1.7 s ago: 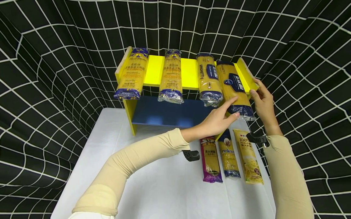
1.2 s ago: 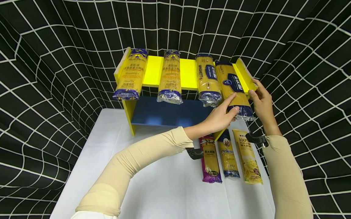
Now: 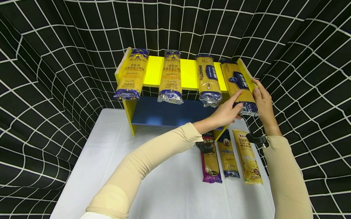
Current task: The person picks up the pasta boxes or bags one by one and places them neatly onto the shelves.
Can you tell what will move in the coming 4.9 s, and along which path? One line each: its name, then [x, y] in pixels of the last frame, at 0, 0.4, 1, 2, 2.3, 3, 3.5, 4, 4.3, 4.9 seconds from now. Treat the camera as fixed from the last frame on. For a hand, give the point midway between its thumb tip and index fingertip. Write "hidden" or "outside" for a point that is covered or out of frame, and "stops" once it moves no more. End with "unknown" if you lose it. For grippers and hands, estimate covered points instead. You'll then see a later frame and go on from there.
left hand: [246, 96] [248, 95] [250, 92] [250, 93] [250, 94] [232, 117] [201, 125] [164, 106] [132, 81] [111, 65]

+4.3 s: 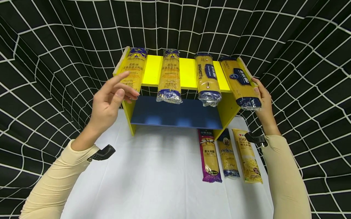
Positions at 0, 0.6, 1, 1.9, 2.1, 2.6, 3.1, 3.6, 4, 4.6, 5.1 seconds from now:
left hand: [130, 81] [109, 64] [119, 69] stops
right hand: [257, 83] [256, 83] [256, 82] [256, 83] [257, 83] [257, 83] [258, 84] [253, 102] [242, 122] [224, 145] [215, 152]

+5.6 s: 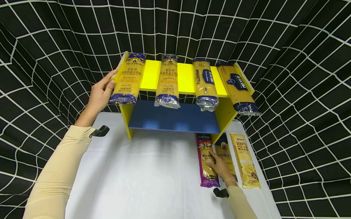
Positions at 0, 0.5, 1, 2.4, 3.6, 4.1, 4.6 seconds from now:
purple-edged spaghetti bag: [207, 159] [207, 159] [207, 159] [196, 160] [174, 163] [169, 161] [165, 151]
right hand: [212, 157] [211, 155] [211, 155] [200, 156] [177, 160] [172, 158] [169, 148]

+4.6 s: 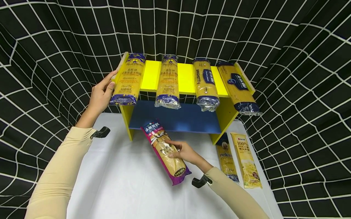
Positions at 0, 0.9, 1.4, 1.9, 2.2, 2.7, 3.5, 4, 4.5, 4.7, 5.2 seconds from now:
purple-edged spaghetti bag: [166, 152] [159, 135] [156, 128] [150, 126] [148, 123] stops
right hand: [170, 148] [163, 130] [160, 123] [155, 120] [154, 119] [152, 118] [151, 119] [151, 120] [154, 131] [154, 135] [153, 135]

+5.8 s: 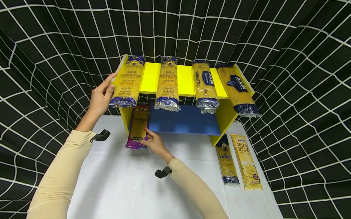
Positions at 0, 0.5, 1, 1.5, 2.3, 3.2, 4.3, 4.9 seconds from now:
right hand: [145, 134] [143, 134] [150, 134] [173, 134] [223, 143] [233, 166] [231, 164] [234, 161]

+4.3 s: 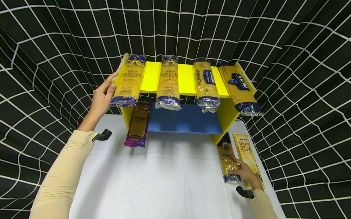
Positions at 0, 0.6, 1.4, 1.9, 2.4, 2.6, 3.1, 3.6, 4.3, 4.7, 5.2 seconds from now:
Ankara spaghetti bag: [228, 159] [230, 156] [250, 138] [272, 117] [285, 100] [277, 93] [233, 89] [191, 105] [171, 134] [170, 134] [179, 130]
right hand: [233, 164] [236, 160] [257, 143] [280, 129] [294, 119] [286, 115] [247, 116] [215, 128] [195, 143] [191, 144] [190, 139]

